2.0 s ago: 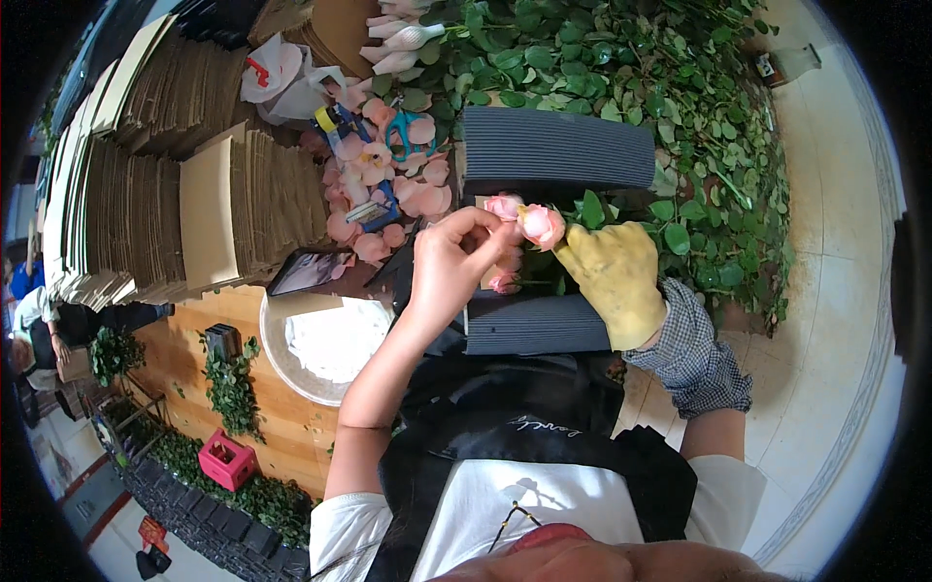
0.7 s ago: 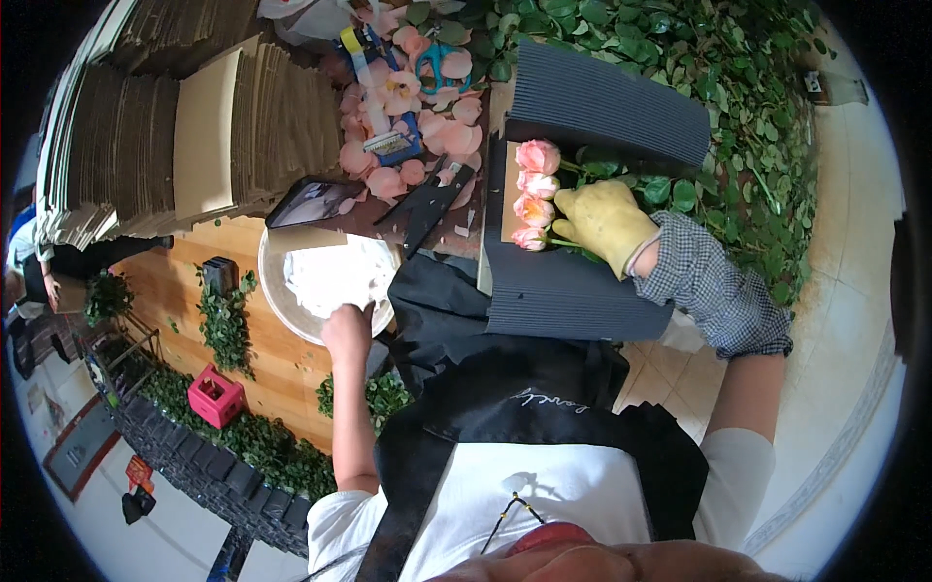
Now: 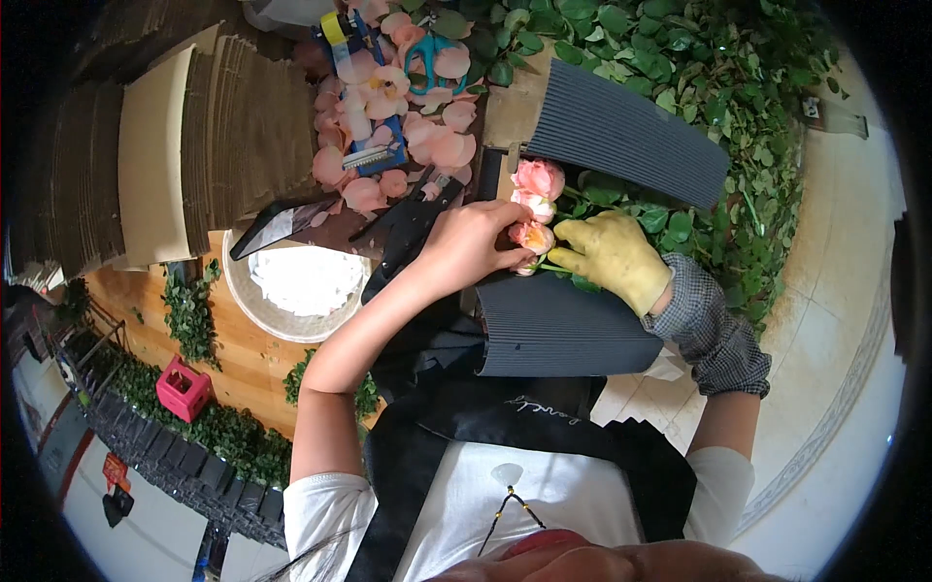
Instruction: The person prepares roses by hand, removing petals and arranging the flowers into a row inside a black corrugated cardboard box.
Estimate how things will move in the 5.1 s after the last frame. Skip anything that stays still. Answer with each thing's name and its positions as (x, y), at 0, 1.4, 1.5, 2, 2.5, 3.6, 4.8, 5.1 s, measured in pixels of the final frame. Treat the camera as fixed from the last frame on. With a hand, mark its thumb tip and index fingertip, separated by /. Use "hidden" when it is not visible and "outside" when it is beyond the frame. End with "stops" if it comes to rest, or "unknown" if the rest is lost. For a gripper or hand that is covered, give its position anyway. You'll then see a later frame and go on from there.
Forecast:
pink rose: (534, 236) (546, 220) (547, 220) (529, 232) (528, 238) (528, 239) (532, 235) (524, 235)
left hand: (527, 256)/(525, 217) (531, 251)/(537, 229) (533, 253)/(540, 233) (478, 243)/(488, 227) (502, 239)/(503, 217) (489, 259)/(493, 247) (477, 233)/(465, 230) (476, 232)/(477, 216)
right hand: (553, 253)/(575, 243) (552, 254)/(557, 239) (550, 252)/(555, 238) (548, 248)/(560, 242) (565, 261)/(574, 254) (573, 265)/(571, 255) (557, 264)/(571, 256) (569, 253)/(576, 228)

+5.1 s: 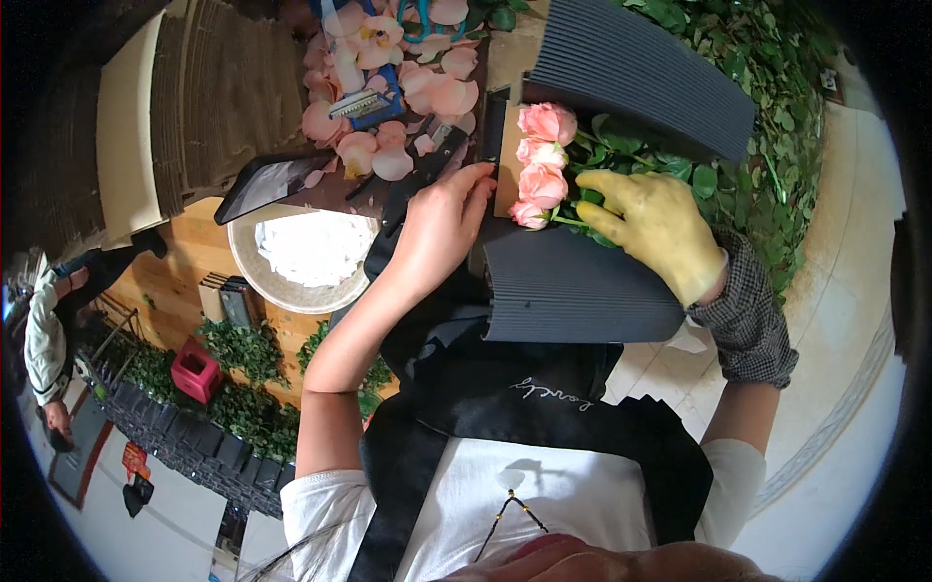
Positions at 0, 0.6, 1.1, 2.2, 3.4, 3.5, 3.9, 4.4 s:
left hand: (484, 188)/(485, 171) (477, 192)/(483, 170) (503, 214)/(504, 185) (528, 210)/(529, 184) (486, 140)/(464, 141) (468, 155)/(444, 148) (516, 221)/(525, 186) (542, 147)/(517, 111)
right hand: (585, 209)/(592, 183) (532, 218)/(552, 180) (551, 175)/(574, 162) (576, 160)/(583, 142) (558, 177)/(576, 147) (559, 175)/(577, 147) (552, 163)/(568, 139) (551, 167)/(568, 149)

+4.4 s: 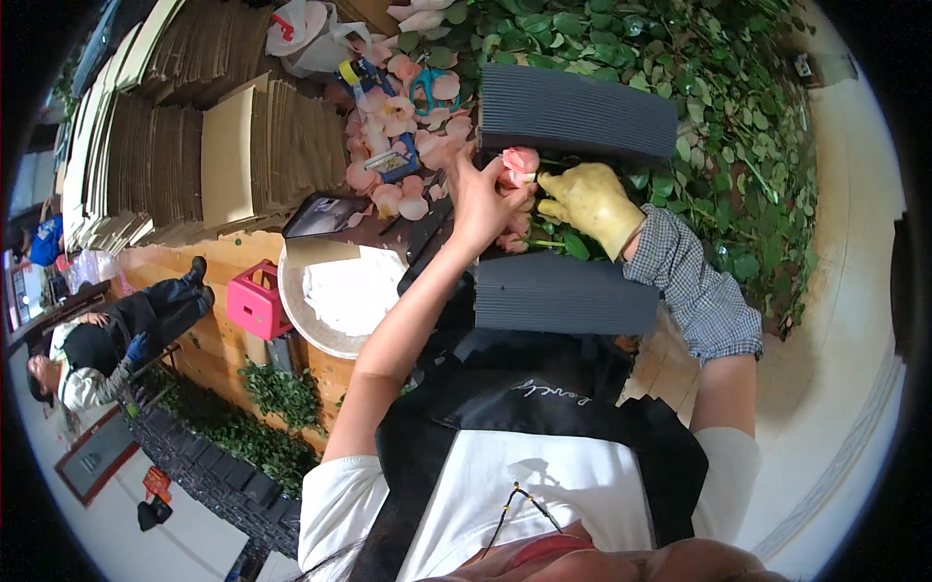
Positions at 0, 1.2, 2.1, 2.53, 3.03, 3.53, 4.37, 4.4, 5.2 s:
black corrugated sheet: hidden hidden hidden outside (598, 163) (561, 130) (564, 150) (569, 146) (588, 124)
brown cardboard piece: (229, 157) (229, 157) (229, 157) (229, 157) (229, 157) (229, 157) (228, 118) (215, 123) (529, 211)
left hand: (532, 189)/(509, 163) (544, 204)/(540, 206) (573, 200)/(571, 198) (546, 204)/(540, 205) (522, 194)/(524, 192) (507, 220)/(486, 225) (239, 152)/(222, 134) (227, 154)/(210, 134) (512, 199)/(486, 202)
right hand: (542, 206)/(555, 189) (559, 210)/(537, 172) outside unknown

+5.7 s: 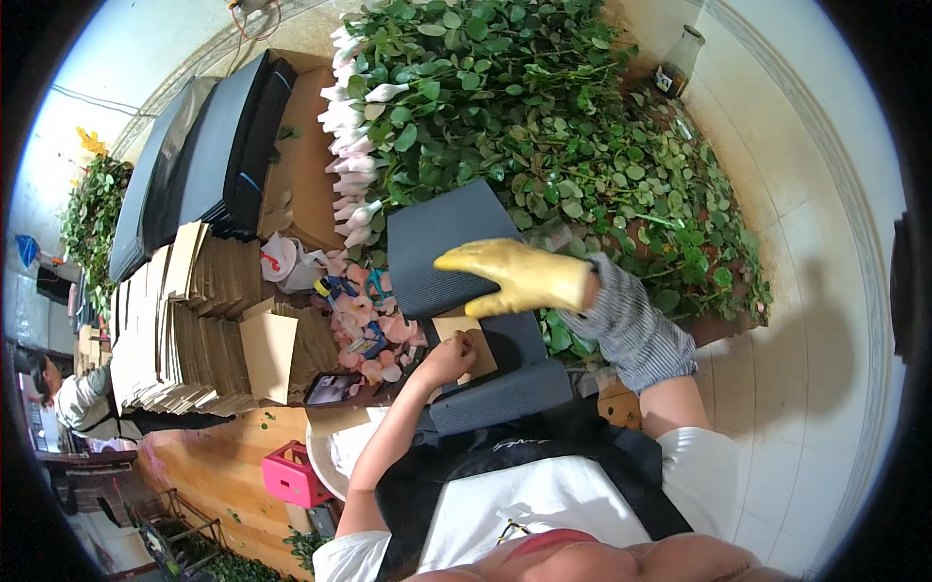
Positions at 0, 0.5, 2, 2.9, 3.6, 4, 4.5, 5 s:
brown cardboard piece: (466, 346) (465, 345) (458, 326) stops
rose with white net sleeve: hidden hidden hidden (326, 153) (343, 183) (332, 172) (220, 196) (276, 128)
left hand: (475, 351)/(467, 343) (482, 359)/(467, 349) (472, 387)/(471, 370) (471, 384)/(471, 366) (475, 375)/(475, 359) stops
right hand: (467, 310)/(442, 264) (460, 157)/(441, 136) (565, 252)/(555, 228) (482, 155)/(479, 144) (512, 180)/(503, 182) (504, 157)/(500, 160) (458, 116)/(448, 115) (584, 78)/(554, 65)

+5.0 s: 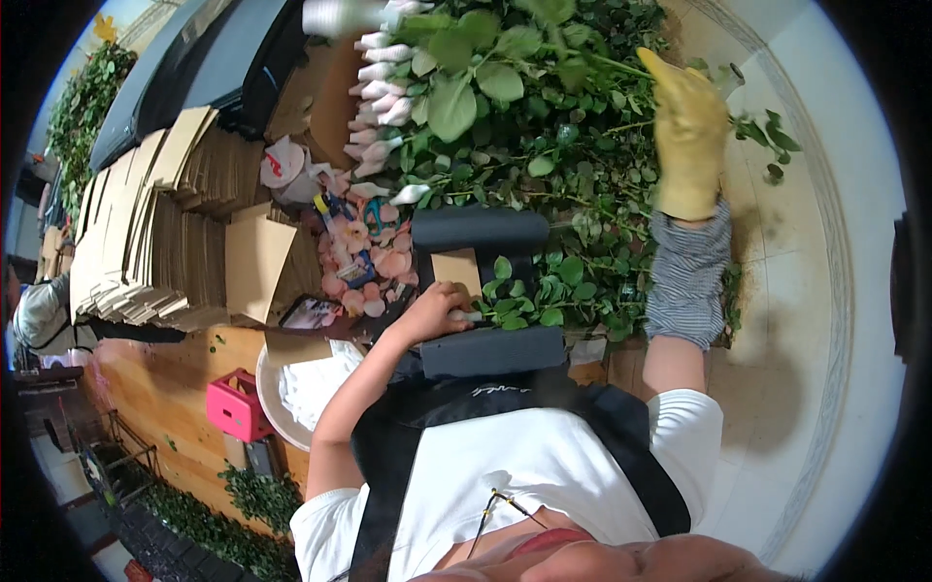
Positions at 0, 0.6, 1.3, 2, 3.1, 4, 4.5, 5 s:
rose with white net sleeve: (342, 16) (420, 197) (463, 241) (459, 297) hidden hidden hidden hidden
rose with white net sleeve: hidden hidden hidden hidden (399, 54) outside (456, 262) (453, 277)
left hand: (466, 324)/(467, 308) (477, 321)/(475, 305) (482, 310)/(482, 298) (470, 316)/(473, 285) (466, 308)/(476, 286) (464, 303)/(473, 279) (468, 301)/(470, 279) (454, 307)/(456, 284)
right hand: (665, 75)/(644, 53) (549, 148)/(532, 130) (652, 246)/(637, 225) (602, 307)/(592, 301) (528, 87)/(522, 67) (590, 7)/outside (610, 282)/(604, 268) (593, 274)/(586, 247)

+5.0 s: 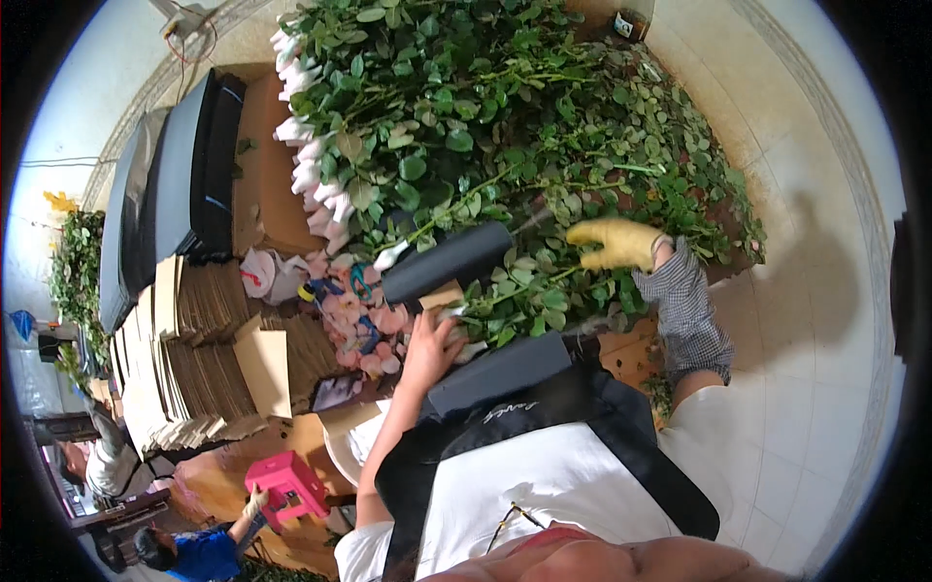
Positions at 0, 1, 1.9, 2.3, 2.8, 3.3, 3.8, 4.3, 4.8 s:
rose with white net sleeve: hidden (334, 188) (385, 180) (410, 165) (442, 286) (442, 297) (442, 297) (449, 288) (444, 295)
rose with white net sleeve: hidden hidden hidden (415, 198) (415, 198) (415, 198) (445, 197) (455, 191) (416, 182)
left hand: (461, 340)/(454, 319) (457, 348)/(450, 310) (472, 330)/(459, 300) (471, 327)/(458, 295) (467, 330)/(448, 300) stops
right hand: (583, 260)/(567, 233) (475, 139)/(463, 124) (565, 91)/(548, 65) (576, 139)/(561, 111) (572, 264)/(563, 263) (565, 227)/(550, 195) (581, 143)/(577, 130) (580, 192)/(577, 181) (650, 157)/(625, 133)

